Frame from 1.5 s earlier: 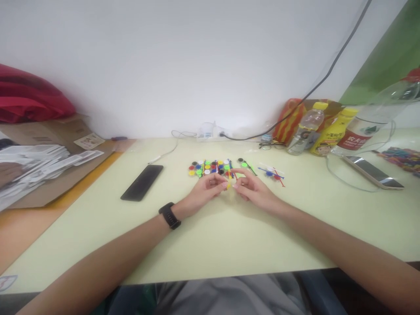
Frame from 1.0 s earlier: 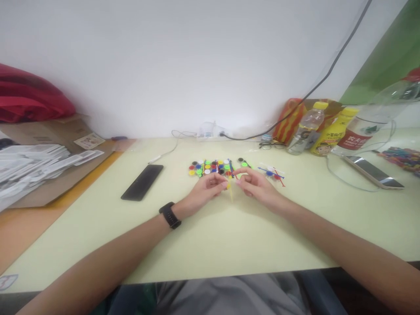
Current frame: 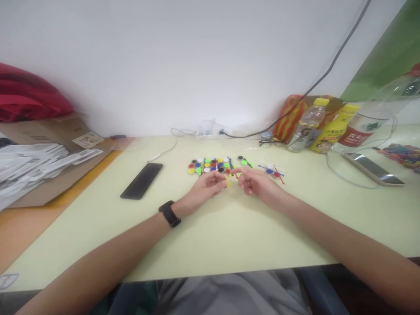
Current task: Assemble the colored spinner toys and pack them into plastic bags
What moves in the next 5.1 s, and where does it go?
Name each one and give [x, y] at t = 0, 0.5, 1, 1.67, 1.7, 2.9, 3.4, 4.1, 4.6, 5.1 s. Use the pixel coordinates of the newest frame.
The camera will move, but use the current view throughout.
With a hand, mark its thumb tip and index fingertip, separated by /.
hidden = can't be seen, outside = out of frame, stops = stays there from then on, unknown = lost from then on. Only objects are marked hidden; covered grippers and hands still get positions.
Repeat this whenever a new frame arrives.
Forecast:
green spinner stick: [249, 165] [249, 165] [249, 165] [249, 165] [249, 165] [249, 165] [252, 170] [257, 164] [257, 162] hidden
left hand: [229, 182]/[226, 183] [229, 183]/[226, 183] [230, 184]/[227, 184] [234, 192]/[235, 188] [234, 192]/[235, 187] [233, 194]/[232, 193] stops
right hand: [241, 171]/[233, 176] [236, 182]/[241, 156] [232, 185]/[231, 178] [235, 189]/[231, 190] [236, 189]/[231, 190] [251, 175]/[249, 169] [250, 175]/[252, 171] [259, 160]/[255, 160] [261, 164]/[255, 161] [261, 166]/[247, 160]

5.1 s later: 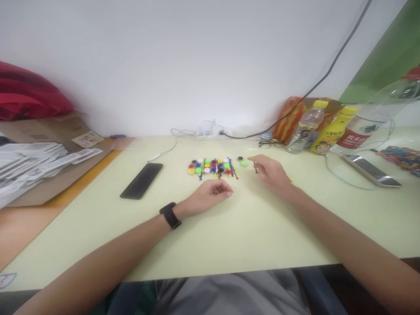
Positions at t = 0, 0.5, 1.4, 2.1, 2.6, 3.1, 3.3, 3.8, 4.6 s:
green spinner disc: [244, 163] [244, 163] [244, 163] [244, 163] [244, 163] [241, 171] [241, 173] [240, 171] [227, 183]
green spinner stick: hidden hidden [261, 165] [251, 164] [248, 166] [244, 169] [245, 171] [243, 167] [222, 181]
left hand: [234, 195]/[233, 196] [234, 195]/[233, 196] [234, 195]/[233, 197] [234, 196]/[233, 196] [234, 195]/[233, 195] [234, 196]/[233, 197] [234, 196]/[233, 197] [232, 192]/[232, 185] [232, 192]/[230, 181]
right hand: [261, 167]/[248, 161] [257, 159]/[251, 158] [256, 164]/[256, 166] [258, 166]/[253, 166] [261, 165]/[254, 168] [247, 177]/[240, 172] [248, 174]/[245, 175] [245, 170]/[245, 174] [236, 183]/[237, 180]

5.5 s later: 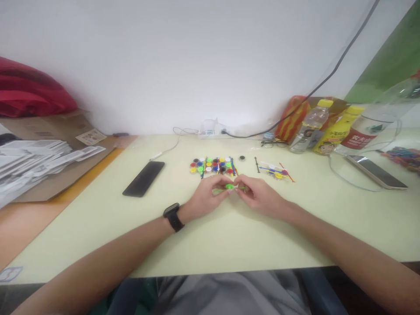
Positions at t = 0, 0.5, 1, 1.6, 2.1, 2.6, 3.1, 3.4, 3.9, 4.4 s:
left hand: [234, 192]/[236, 186] [232, 188]/[231, 188] [233, 188]/[230, 182] stops
right hand: [239, 192]/[236, 191] [239, 187]/[237, 187] [244, 177]/[247, 192] [237, 184]/[239, 180] [242, 184]/[236, 166] [237, 185]/[240, 185] [242, 172]/[240, 166] [249, 173]/[264, 190] [235, 184]/[236, 178] [241, 179]/[253, 191]

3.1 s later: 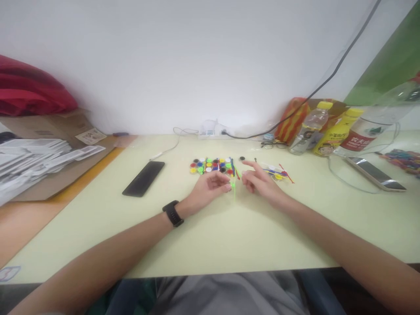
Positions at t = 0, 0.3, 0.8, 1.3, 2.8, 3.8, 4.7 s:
left hand: [233, 188]/[229, 184] [233, 189]/[228, 184] [233, 189]/[229, 184] [233, 188]/[228, 183] [234, 189]/[230, 185] [236, 192]/[233, 192] [236, 193]/[233, 193]
right hand: [243, 172]/[241, 167] [250, 173]/[265, 191] [236, 185]/[237, 179] [242, 179]/[254, 191] [234, 188]/[236, 189] [273, 172]/[265, 167] [250, 177]/[253, 171]

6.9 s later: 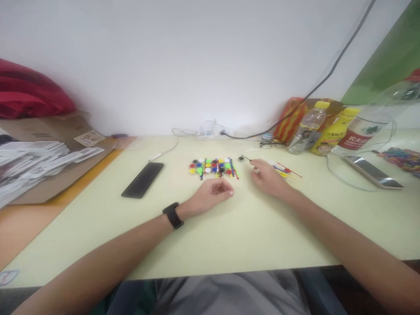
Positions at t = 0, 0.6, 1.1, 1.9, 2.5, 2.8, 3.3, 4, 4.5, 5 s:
black spinner stick: [248, 159] [248, 159] [248, 162] [246, 186] [236, 199] [237, 196] [232, 188] [229, 190] stops
black spinner disc: [241, 158] [241, 158] [241, 159] [242, 189] [232, 205] [233, 202] [222, 192] [225, 191] stops
left hand: [236, 194]/[233, 195] [236, 195]/[233, 195] [236, 195]/[233, 196] [233, 195]/[234, 182] [229, 204]/[239, 201] [231, 208]/[237, 203] [235, 199]/[231, 200] [237, 197]/[238, 193] [236, 193]/[240, 192] [235, 192]/[238, 189]
right hand: [253, 172]/[248, 164] [251, 174]/[247, 164] [250, 176]/[247, 168] [254, 180]/[264, 185] [246, 195]/[253, 197] [244, 192]/[252, 195] [239, 187]/[249, 188] [233, 193]/[232, 195] [234, 193]/[232, 191] [235, 192]/[233, 191]

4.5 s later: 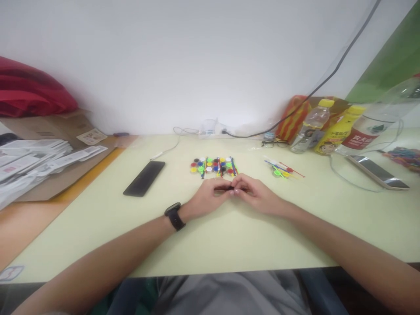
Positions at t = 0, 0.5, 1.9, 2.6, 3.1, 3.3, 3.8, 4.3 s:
left hand: [238, 192]/[241, 191] [236, 191]/[240, 188] [234, 185]/[232, 184] [231, 181]/[230, 183] stops
right hand: [235, 192]/[233, 190] [237, 191]/[235, 190] [246, 180]/[243, 174] [240, 187]/[239, 182] [238, 189]/[233, 181] [239, 186]/[240, 164] [239, 184]/[242, 161] [242, 175]/[243, 181]

